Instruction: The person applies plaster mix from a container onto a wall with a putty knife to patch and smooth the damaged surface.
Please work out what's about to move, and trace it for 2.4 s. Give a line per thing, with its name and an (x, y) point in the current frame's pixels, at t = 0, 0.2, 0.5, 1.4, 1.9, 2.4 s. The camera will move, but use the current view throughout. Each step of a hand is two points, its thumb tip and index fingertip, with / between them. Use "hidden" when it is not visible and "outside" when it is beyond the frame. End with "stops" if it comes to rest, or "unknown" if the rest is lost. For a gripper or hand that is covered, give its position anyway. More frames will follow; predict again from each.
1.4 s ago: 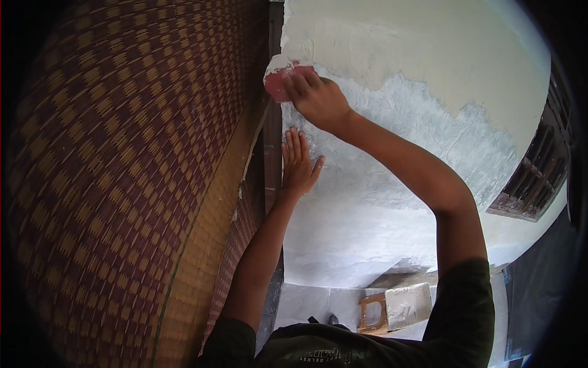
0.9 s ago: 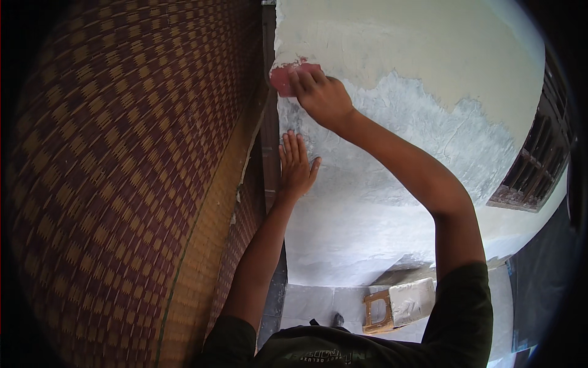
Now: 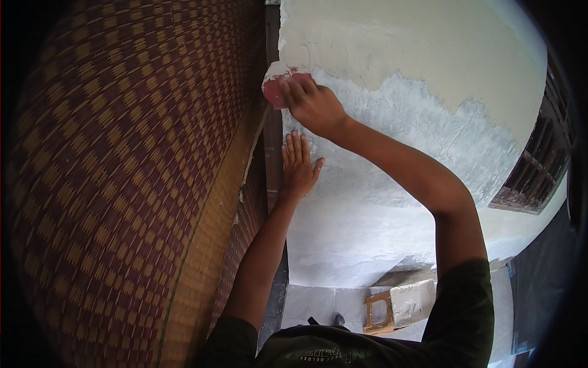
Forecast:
red plastic putty scraper: (284, 87) (301, 91) (296, 76) (312, 97) (315, 97) (306, 91)
left hand: (323, 162)/(303, 138) (323, 155)/(300, 132) (313, 141)/(290, 119) (292, 114)/(283, 101) (285, 105)/(292, 111) (282, 106)/(275, 92)
right hand: (299, 104)/(286, 81) (311, 105)/(297, 85) (311, 92)/(295, 69) (327, 106)/(311, 88) (333, 103)/(315, 90) (324, 98)/(306, 83)

